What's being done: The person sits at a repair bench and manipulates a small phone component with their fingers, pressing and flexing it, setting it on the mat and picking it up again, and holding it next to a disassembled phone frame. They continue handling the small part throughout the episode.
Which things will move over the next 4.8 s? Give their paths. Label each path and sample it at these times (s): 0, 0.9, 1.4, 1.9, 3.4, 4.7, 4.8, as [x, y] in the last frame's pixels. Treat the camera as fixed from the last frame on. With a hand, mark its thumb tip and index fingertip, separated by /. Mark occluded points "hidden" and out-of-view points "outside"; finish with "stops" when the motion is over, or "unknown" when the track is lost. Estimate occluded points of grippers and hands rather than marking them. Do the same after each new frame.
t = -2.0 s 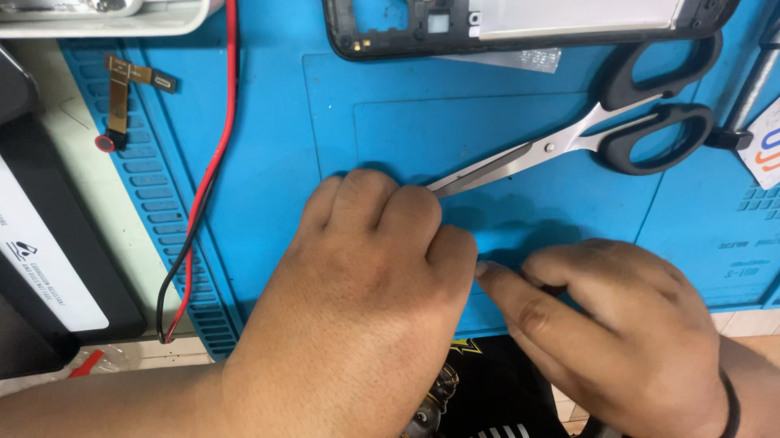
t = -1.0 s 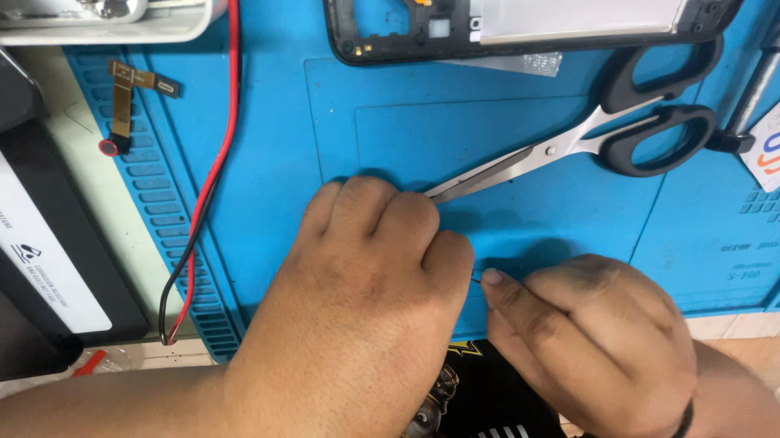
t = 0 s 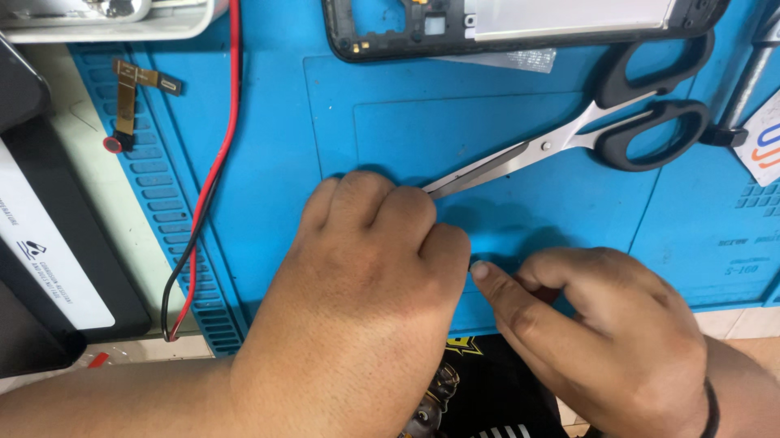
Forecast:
small dark blue phone component with flex cable: hidden [468, 266] [468, 265] [469, 264] [463, 279] [502, 306] [505, 304]
left hand: [431, 301]/[430, 273] [432, 290]/[438, 274] [434, 287]/[437, 272] [433, 289]/[436, 274] [450, 296]/[436, 286] [500, 338]/[476, 323] [512, 337]/[482, 322]
right hand: [491, 288]/[488, 285] [491, 289]/[505, 275] [499, 289]/[516, 278] [494, 291]/[517, 283] [540, 301]/[559, 280] [526, 312]/[541, 272] [527, 310]/[538, 278]

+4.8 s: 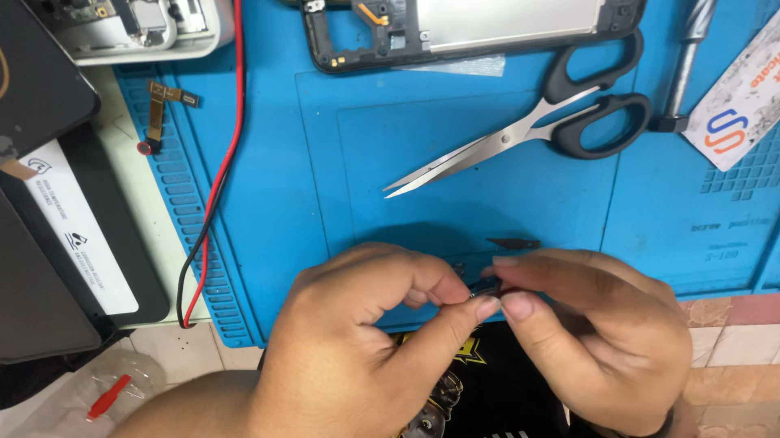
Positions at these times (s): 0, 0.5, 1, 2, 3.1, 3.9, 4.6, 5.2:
small dark blue phone component with flex cable: [485, 286] [484, 281] [470, 279] [461, 291] [475, 289] [469, 297] [441, 283] [433, 301]
small pointed metal blade: [513, 243] [513, 243] [513, 243] [513, 243] [513, 243] [503, 243] [512, 250] [490, 346]
left hand: [487, 311]/[459, 297] [474, 309]/[465, 297] [462, 312]/[451, 296] [453, 315]/[459, 279] [459, 311]/[464, 282] [487, 320]/[469, 275] [441, 317]/[433, 280] [414, 333]/[408, 306]
right hand: [511, 296]/[519, 264] [505, 288]/[515, 258] [493, 285]/[503, 258] [482, 292]/[495, 265] [489, 290]/[505, 264] [521, 250]/[527, 220] [510, 264]/[516, 238] [466, 330]/[495, 309]

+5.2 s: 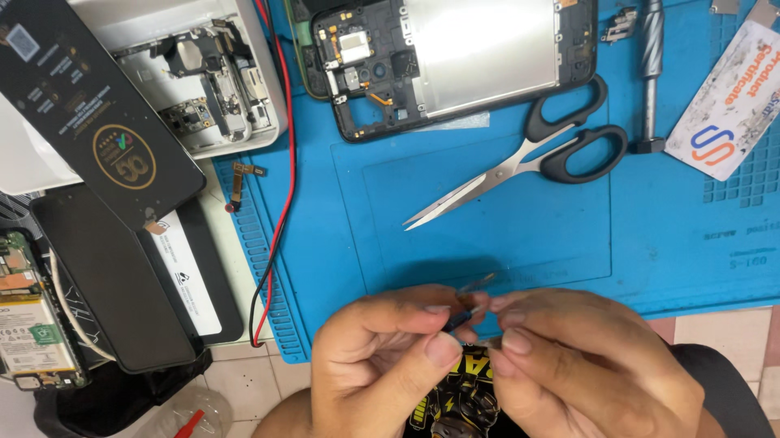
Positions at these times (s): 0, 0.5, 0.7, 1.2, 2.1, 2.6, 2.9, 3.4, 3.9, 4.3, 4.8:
small dark blue phone component with flex cable: [459, 319] [459, 328] [464, 331] [466, 330] [466, 321] [465, 316] [470, 323] [469, 323] [472, 322] [475, 327] [473, 335]
small pointed metal blade: [491, 343] [486, 317] [486, 318] [488, 323] hidden hidden hidden hidden hidden hidden [503, 332]
left hand: [445, 349]/[436, 323] [447, 361]/[445, 324] [451, 365]/[445, 333] [450, 363]/[446, 334] [445, 346]/[443, 324] [442, 342]/[444, 318] [444, 344]/[450, 321] [445, 350]/[443, 328] [444, 345]/[452, 322] [452, 354]/[457, 330] [457, 363]/[456, 334]
right hand: [485, 340]/[505, 318] [494, 345]/[507, 334] [497, 344]/[507, 331] [494, 348]/[504, 324] [495, 332]/[502, 313] [498, 331]/[499, 310] [499, 342]/[506, 318] [505, 352]/[496, 327] [513, 347]/[506, 321] [513, 355]/[512, 330] [503, 357]/[522, 341]

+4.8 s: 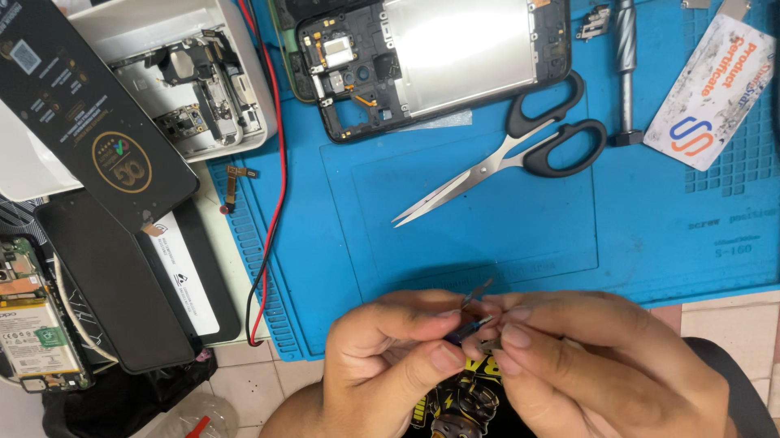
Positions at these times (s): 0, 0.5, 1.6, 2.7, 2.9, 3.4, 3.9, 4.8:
right hand: [491, 348]/[507, 331] [491, 351]/[506, 331] [486, 357]/[494, 333] [501, 339]/[501, 318] [493, 352]/[499, 327] [495, 359]/[489, 334] [489, 351]/[489, 321] [499, 357]/[496, 328]

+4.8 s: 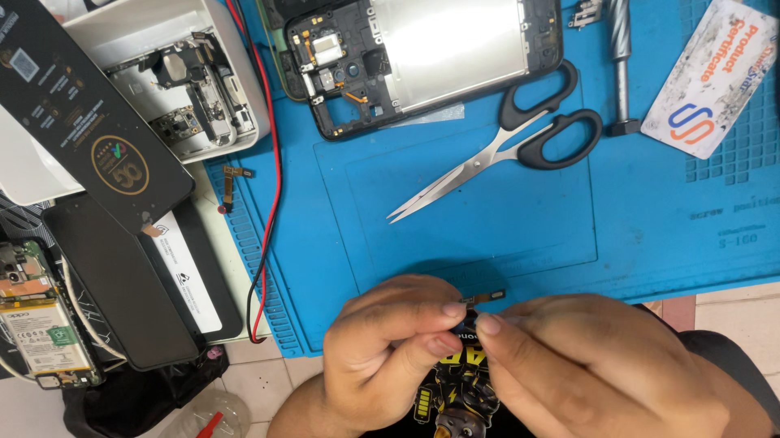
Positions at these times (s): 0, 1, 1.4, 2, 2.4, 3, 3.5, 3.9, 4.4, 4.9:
small dark blue phone component with flex cable: [469, 316] [467, 310] [463, 306] [462, 310] [462, 313] [465, 316] [461, 303] [447, 297] [460, 317] [456, 310]
left hand: [455, 342]/[453, 311] [459, 328]/[453, 297] [449, 318]/[450, 292] [441, 317]/[451, 293] [444, 321]/[452, 297] [447, 327]/[450, 304] [454, 333]/[443, 309] [454, 328]/[424, 288] [460, 333]/[428, 317] [457, 327]/[428, 302]
right hand: [496, 350]/[491, 322] [490, 328]/[499, 306] [488, 326]/[500, 303] [486, 320]/[499, 302] [486, 327]/[496, 303] [486, 338]/[493, 312] [481, 314]/[491, 296] [485, 322]/[505, 307] [477, 339]/[494, 320] [475, 342]/[491, 321]

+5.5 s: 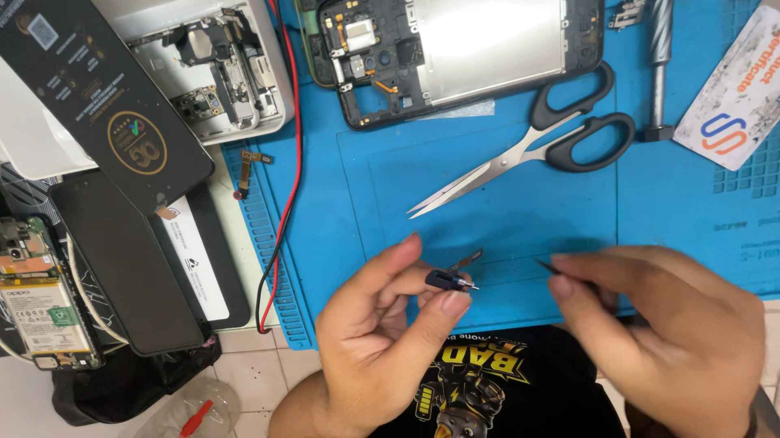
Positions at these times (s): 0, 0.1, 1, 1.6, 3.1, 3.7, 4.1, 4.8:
small dark blue phone component with flex cable: [448, 280] [452, 279] [511, 323] [490, 345] [451, 338] [468, 333] [497, 274] [524, 256]
small pointed metal blade: [547, 266] hidden hidden [572, 240] [564, 251] hidden hidden hidden
left hand: [453, 312]/[420, 255] [458, 311]/[434, 257] [498, 369]/[490, 329] [494, 392]/[487, 313] [473, 369]/[428, 332] [490, 361]/[449, 325] [495, 326]/[450, 274] [518, 294]/[505, 239]
right hand: [559, 284]/[575, 263] [567, 271]/[574, 252] [528, 321]/[532, 308] [512, 341]/[498, 313] [577, 265]/[579, 244] [531, 343]/[508, 343] [534, 302]/[525, 291] [547, 286]/[544, 269]

